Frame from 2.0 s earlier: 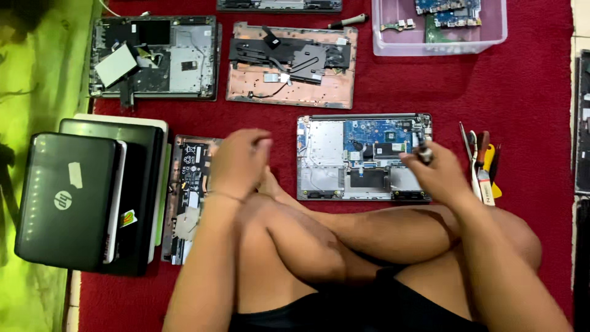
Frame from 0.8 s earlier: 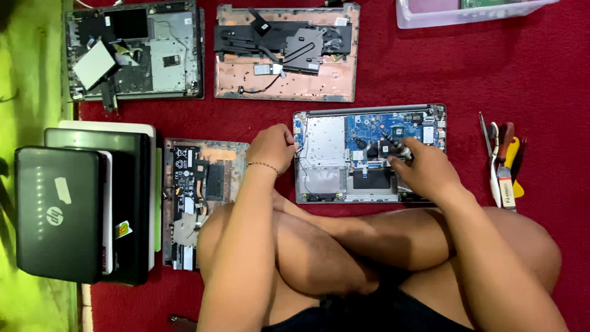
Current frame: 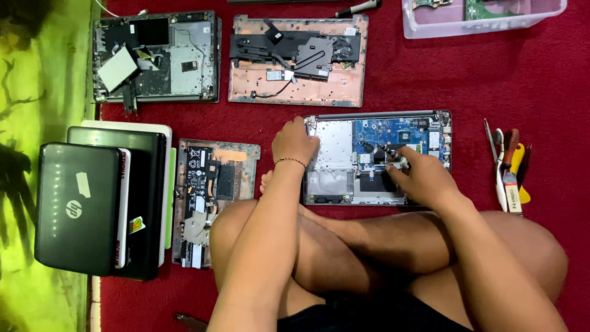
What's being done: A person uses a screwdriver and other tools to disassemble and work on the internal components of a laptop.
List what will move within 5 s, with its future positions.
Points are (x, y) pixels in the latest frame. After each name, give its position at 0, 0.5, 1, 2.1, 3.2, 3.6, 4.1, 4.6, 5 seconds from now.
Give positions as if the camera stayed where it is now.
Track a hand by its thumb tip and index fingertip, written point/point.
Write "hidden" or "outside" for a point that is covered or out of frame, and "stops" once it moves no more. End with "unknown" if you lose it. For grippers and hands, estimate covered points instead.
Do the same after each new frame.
black and white precision screwdriver: (397, 159) (399, 156) (398, 160) (389, 103) (445, 83) (436, 83) (439, 90) (406, 122) (387, 114)
small narrow blue circuit board: (311, 130) (308, 133) (311, 129) (343, 127) (393, 92) stops
left hand: (312, 141)/(304, 131) (308, 140)/(301, 138) (309, 137)/(303, 125) (342, 116)/(344, 116) (340, 110)/(345, 111) (339, 123)/(335, 126) (331, 128)/(337, 129) (344, 128)/(342, 138) (368, 148)/(372, 135)
right hand: (391, 170)/(394, 158) (392, 170)/(394, 157) (391, 169)/(394, 158) (357, 115)/(357, 109) (415, 101)/(423, 81) (417, 100)/(416, 89) (423, 103)/(426, 92) (387, 126)/(387, 133) (379, 119)/(366, 117)

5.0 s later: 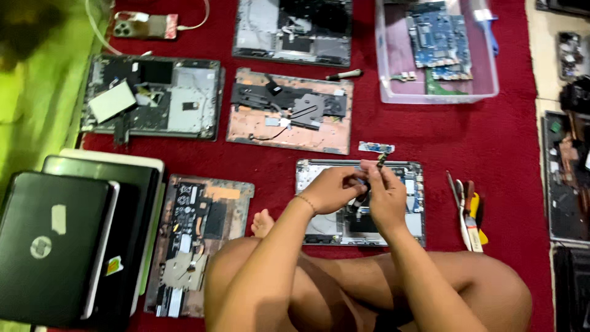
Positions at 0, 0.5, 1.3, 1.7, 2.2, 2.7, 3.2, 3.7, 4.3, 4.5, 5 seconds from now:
black and white precision screwdriver: (380, 162) (353, 149) (321, 143) (296, 142) (229, 210) (199, 248) (198, 220) (373, 181) (406, 155) (403, 153) (399, 155)
thin black cable with connector: hidden hidden hidden hidden hidden hidden (193, 228) (341, 175) (368, 154) (365, 153) (360, 154)
left hand: (365, 191)/(365, 180) (347, 169)/(347, 166) (341, 167)/(339, 166) (343, 162)/(349, 164) (322, 170)/(318, 177) (172, 251)/(171, 249) (145, 255)/(141, 249) (330, 188)/(321, 177) (351, 160)/(351, 156) (347, 155)/(349, 148) (339, 154)/(340, 144)
right hand: (373, 167)/(361, 164) (366, 155)/(346, 150) (311, 140)/(315, 144) (287, 149)/(297, 153) (226, 213)/(229, 204) (206, 239)/(195, 243) (199, 229)/(186, 224) (347, 177)/(346, 170) (381, 153)/(385, 148) (379, 150)/(383, 147) (374, 152)/(378, 147)

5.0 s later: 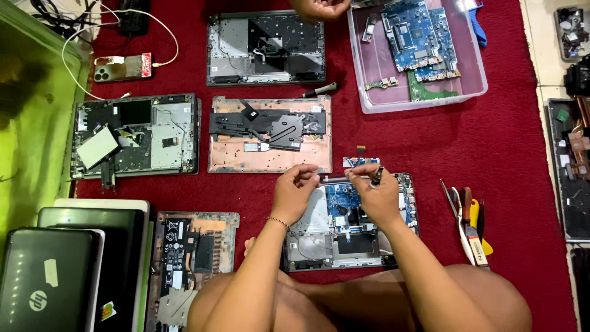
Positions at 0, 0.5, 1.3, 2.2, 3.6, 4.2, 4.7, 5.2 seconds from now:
black and white precision screwdriver: (377, 176) (378, 176) (385, 174) (380, 195) (223, 225) (382, 217) (377, 207) (399, 202)
thin black cable with connector: (338, 177) (340, 178) (346, 179) (346, 189) (218, 235) hidden hidden hidden
left hand: (317, 179)/(318, 168) (320, 183)/(321, 171) (331, 185)/(331, 184) (331, 194)/(331, 186) (324, 180)/(324, 165) (293, 179)/(292, 187) (299, 218)/(302, 214) (310, 210)/(312, 208)
right hand: (351, 175)/(355, 170) (353, 174)/(355, 169) (357, 172)/(364, 168) (352, 191)/(363, 191) (222, 235)/(230, 233) (380, 227)/(382, 207) (378, 220)/(376, 205) (389, 203)/(396, 193)

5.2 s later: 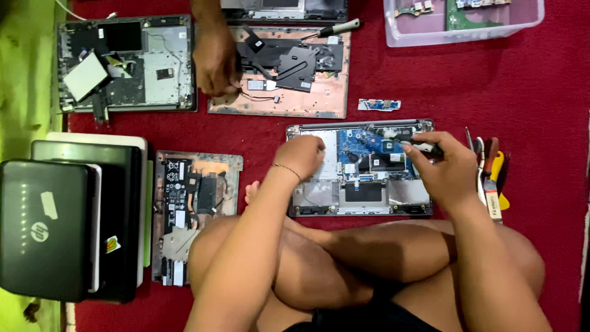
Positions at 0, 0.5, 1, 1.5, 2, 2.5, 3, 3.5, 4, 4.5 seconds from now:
black and white precision screwdriver: (419, 147) (402, 152) (397, 150) (392, 153) (387, 159) (396, 156) (405, 159) (396, 183) (447, 174) (417, 183)
left hand: (319, 153)/(322, 152) (349, 168)/(338, 152) (346, 162)/(337, 154) (338, 163)/(339, 149) (332, 161)/(335, 156) (337, 161)/(341, 155) (331, 155)/(333, 155) (336, 159)/(338, 157) (344, 174)/(340, 167) (342, 175)/(345, 161)
right hand: (409, 147)/(417, 136) (399, 153)/(404, 146) (399, 152)/(405, 145) (394, 158)/(401, 144) (389, 163)/(396, 156) (395, 161)/(406, 154) (407, 160)/(421, 155) (399, 184)/(408, 178) (445, 180)/(462, 177) (419, 187)/(430, 181)

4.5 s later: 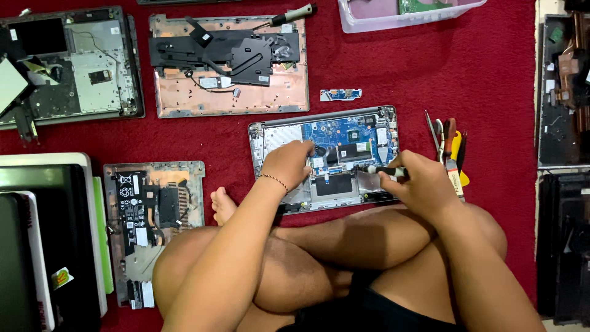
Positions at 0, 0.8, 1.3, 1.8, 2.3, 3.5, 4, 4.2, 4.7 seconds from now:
black and white precision screwdriver: (383, 171) (392, 161) (427, 144) (423, 131) (421, 134) (415, 132) (409, 126) stops
right hand: (385, 174)/(394, 168) (389, 165)/(400, 159) (426, 148)/(445, 145) (424, 136)/(436, 129) (421, 139)/(431, 132) (414, 132)/(436, 143) (415, 134)/(417, 121) (414, 127)/(429, 125) (419, 127)/(426, 109)

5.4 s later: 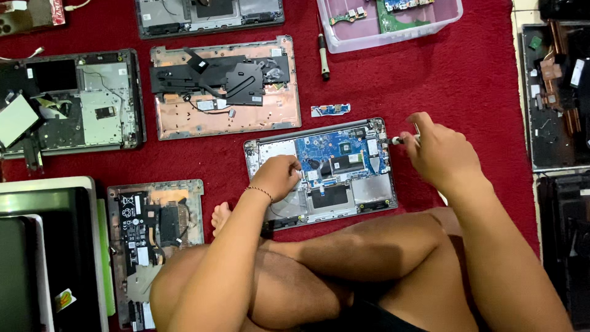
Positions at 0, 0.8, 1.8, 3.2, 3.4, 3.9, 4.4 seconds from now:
black and white precision screwdriver: (404, 140) (407, 141) (393, 170) (404, 178) (401, 177) stops
left hand: (295, 175)/(298, 172) (301, 170)/(302, 167) (336, 174)/(342, 168) (293, 168)/(295, 168) (294, 168)/(295, 168) (293, 167)/(294, 169) (294, 164)/(290, 168)
right hand: (403, 140)/(414, 123) (409, 144)/(413, 128) (404, 169)/(411, 169) (402, 183)/(409, 173) (400, 177)/(416, 182) (410, 181)/(409, 172) (402, 179)/(399, 157)

